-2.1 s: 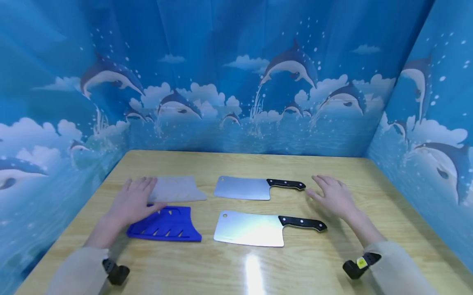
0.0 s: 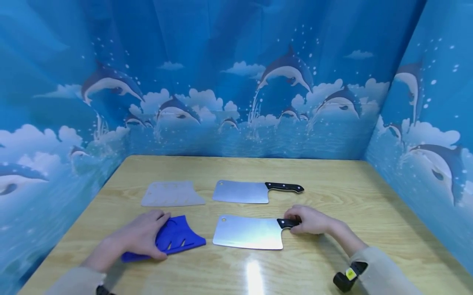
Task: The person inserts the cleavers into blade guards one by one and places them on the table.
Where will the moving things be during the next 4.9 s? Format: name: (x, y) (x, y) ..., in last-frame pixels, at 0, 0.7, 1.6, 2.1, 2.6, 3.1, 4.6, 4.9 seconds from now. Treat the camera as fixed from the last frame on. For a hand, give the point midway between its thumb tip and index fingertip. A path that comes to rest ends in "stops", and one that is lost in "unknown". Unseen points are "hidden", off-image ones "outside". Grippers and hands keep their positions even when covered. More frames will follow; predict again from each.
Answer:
blue blade guard: (164, 239) (172, 230) (195, 220) (199, 218) (202, 214) (201, 215) (199, 229) (199, 227)
black-handled cleaver: (261, 232) (264, 228) (268, 205) (268, 203) (267, 202) (269, 211) (276, 236) (277, 234)
left hand: (168, 235) (176, 227) (200, 218) (205, 217) (207, 212) (206, 215) (212, 229) (212, 227)
right hand: (287, 226) (290, 222) (291, 202) (292, 200) (288, 200) (289, 208) (293, 225) (295, 224)

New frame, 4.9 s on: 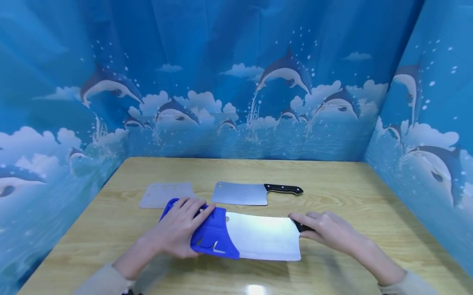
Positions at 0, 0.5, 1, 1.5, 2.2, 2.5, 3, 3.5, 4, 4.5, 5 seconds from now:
blue blade guard: (196, 229) (198, 226) (199, 232) (197, 232) (203, 230) (212, 230) (216, 228) (213, 228) (202, 227) (195, 228) (196, 230)
black-handled cleaver: (275, 237) (276, 233) (272, 236) (268, 239) (255, 234) (242, 232) (239, 229) (236, 230) (224, 228) (216, 229) (216, 230)
left hand: (209, 229) (210, 227) (212, 234) (211, 234) (216, 231) (225, 232) (229, 230) (227, 230) (215, 230) (208, 230) (208, 232)
right hand: (293, 226) (294, 223) (288, 225) (286, 226) (274, 225) (262, 223) (257, 221) (258, 222) (263, 222) (260, 225) (259, 225)

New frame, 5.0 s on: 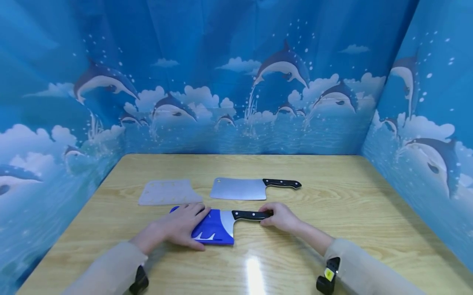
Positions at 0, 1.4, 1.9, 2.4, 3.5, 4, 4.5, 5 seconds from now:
translucent white blade guard: (169, 193) (169, 193) (168, 193) (170, 194) (161, 195) (161, 194) (180, 199) (196, 205)
black-handled cleaver: (249, 188) (249, 188) (249, 188) (249, 190) (249, 190) (249, 190) (252, 192) (266, 192)
left hand: (208, 228) (162, 189) (166, 191) (174, 192) (158, 191) (158, 193) (174, 199) (191, 203)
right hand: (259, 219) (292, 187) (295, 179) (288, 181) (284, 181) (277, 184) (281, 191) (288, 191)

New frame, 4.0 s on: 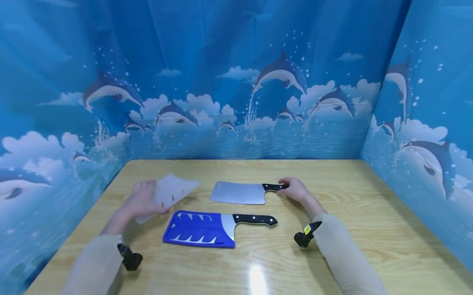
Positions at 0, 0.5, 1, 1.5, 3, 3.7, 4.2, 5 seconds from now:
translucent white blade guard: (164, 196) (182, 200) (198, 205) (203, 207) (204, 207) (207, 205) (204, 211) (205, 227)
black-handled cleaver: (249, 193) (252, 194) (266, 194) (265, 191) (266, 190) (267, 192) (269, 211) (271, 228)
left hand: (161, 196) (176, 201) (192, 205) (198, 207) (200, 207) (203, 206) (201, 212) (206, 225)
right hand: (277, 188) (281, 194) (287, 194) (289, 192) (292, 191) (288, 193) (289, 205) (291, 215)

